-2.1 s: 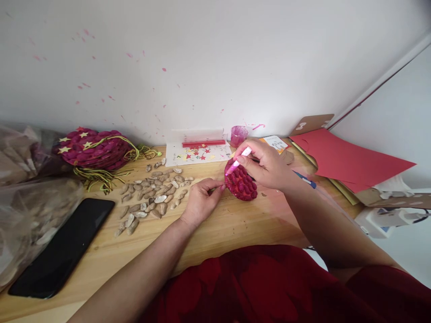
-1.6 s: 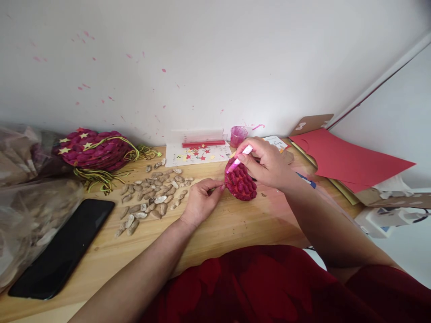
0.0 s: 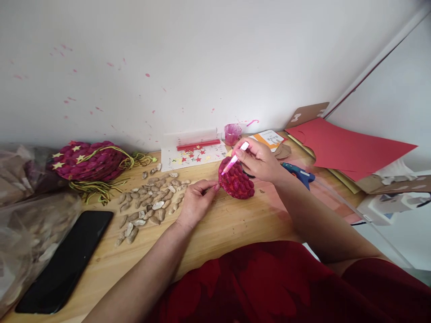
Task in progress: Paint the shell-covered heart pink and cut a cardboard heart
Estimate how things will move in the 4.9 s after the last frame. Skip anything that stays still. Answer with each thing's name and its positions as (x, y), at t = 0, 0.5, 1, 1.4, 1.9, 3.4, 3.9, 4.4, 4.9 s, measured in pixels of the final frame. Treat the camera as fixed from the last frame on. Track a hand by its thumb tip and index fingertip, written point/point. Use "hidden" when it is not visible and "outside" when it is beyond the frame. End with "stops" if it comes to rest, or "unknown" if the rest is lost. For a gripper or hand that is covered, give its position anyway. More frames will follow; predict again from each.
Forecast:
white and pink paintbrush: (232, 161) (236, 161) (235, 165) (236, 164) (237, 162) (237, 162) (240, 162) (238, 163) (240, 160)

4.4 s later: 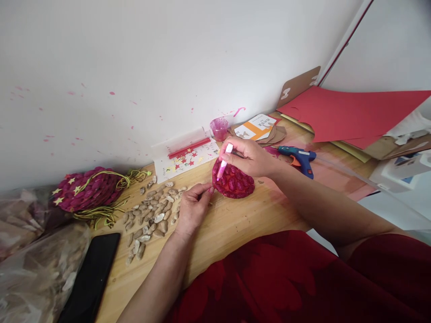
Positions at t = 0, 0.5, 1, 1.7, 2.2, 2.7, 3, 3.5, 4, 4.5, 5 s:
pink shell-covered heart: (233, 179) (233, 179) (232, 180) (233, 178) (233, 178) (229, 175) (212, 175) (132, 220) (70, 190) (76, 187) (82, 184)
white and pink paintbrush: (224, 161) (225, 157) (223, 163) (224, 160) (222, 162) (240, 133) (238, 131) (238, 131) (237, 134) (238, 133) (251, 120)
left hand: (215, 189)/(217, 185) (215, 189)/(217, 184) (214, 189)/(217, 184) (214, 188)/(219, 186) (215, 189)/(219, 186) (213, 187)/(213, 185) (195, 187)/(194, 187) (93, 275)/(101, 265) (27, 213)/(44, 207) unknown
right hand: (221, 155)/(224, 158) (222, 153)/(224, 157) (221, 157)/(223, 161) (222, 154)/(224, 158) (221, 156)/(224, 160) (238, 131)/(240, 128) (240, 124)/(243, 125) (240, 124)/(242, 126) (238, 127)/(240, 128) (239, 126)/(241, 128) (256, 106)/(257, 115)

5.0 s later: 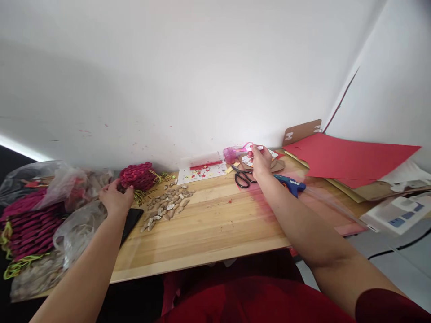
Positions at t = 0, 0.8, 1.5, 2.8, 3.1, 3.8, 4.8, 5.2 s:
white and pink paintbrush: (248, 150) (247, 150) hidden (234, 150) hidden hidden hidden hidden
cardboard piece with heart outline and printed back: (268, 156) (268, 156) (268, 156) (268, 156) (268, 156) (268, 156) (257, 158) (245, 159)
left hand: (131, 186)/(125, 181) (188, 187)/(191, 183) (204, 183)/(204, 190) (207, 183)/(205, 193) (208, 184)/(207, 193) stops

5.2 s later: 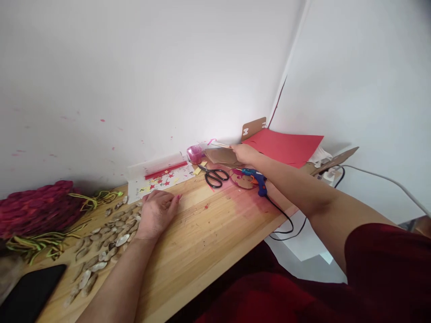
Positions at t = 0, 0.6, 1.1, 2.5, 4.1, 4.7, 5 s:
cardboard piece with heart outline and printed back: (213, 157) (187, 164) (176, 187) (165, 184) (171, 187) (155, 181) (147, 183)
black-handled scissors: (213, 175) (213, 175) (213, 175) (213, 175) (213, 175) (206, 171) (203, 169)
left hand: (179, 196)/(177, 205) (162, 185)/(169, 186) (176, 191)/(176, 191) (168, 188)/(167, 185) (176, 191)/(170, 188) (159, 187)/(151, 182) (156, 186)/(147, 182)

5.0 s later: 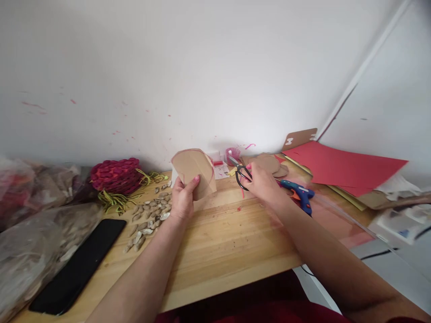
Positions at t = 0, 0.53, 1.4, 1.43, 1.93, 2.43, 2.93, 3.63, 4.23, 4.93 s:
cardboard piece with heart outline and printed back: (193, 172) (201, 176) (208, 170) (208, 169) (215, 173) (203, 165) (205, 170) (211, 172) stops
black-handled scissors: (240, 171) (236, 174) (244, 170) (244, 170) (246, 168) (239, 172) (233, 180) stops
left hand: (201, 176)/(192, 171) (211, 180)/(204, 173) (210, 177)/(207, 180) (205, 175)/(205, 178) (185, 166)/(192, 168) (203, 173)/(196, 168) (212, 178)/(199, 169) (221, 182)/(207, 172) (222, 183)/(197, 169) (220, 183)/(200, 169)
right hand: (244, 176)/(247, 171) (225, 179)/(229, 183) (230, 175)/(236, 176) (230, 174)/(236, 176) (232, 175)/(241, 176) (236, 170)/(231, 183) (226, 180)/(226, 191) (227, 179)/(230, 191) stops

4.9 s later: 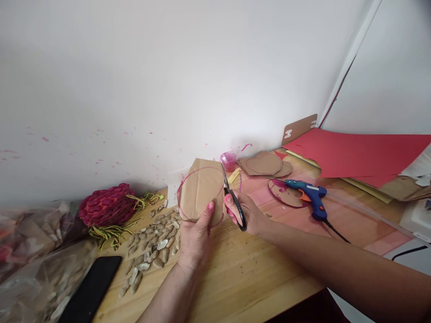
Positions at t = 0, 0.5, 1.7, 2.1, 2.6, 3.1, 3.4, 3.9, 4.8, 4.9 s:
cardboard piece with heart outline and printed back: (201, 190) (200, 190) (195, 187) (192, 187) (190, 186) (189, 186) (188, 186) (193, 190) stops
left hand: (213, 202)/(190, 186) (211, 202)/(199, 189) (201, 199)/(196, 192) (196, 196)/(182, 184) (193, 195)/(176, 181) (189, 193)/(175, 181) (186, 193)/(176, 182) (194, 194)/(184, 183) (190, 193)/(182, 181) (189, 193)/(181, 181)
right hand: (223, 197)/(230, 208) (222, 197)/(232, 208) (219, 199)/(235, 209) (218, 200)/(234, 209) (218, 201)/(234, 209) (216, 202)/(233, 210) (216, 205)/(232, 210) (220, 198)/(233, 209) stops

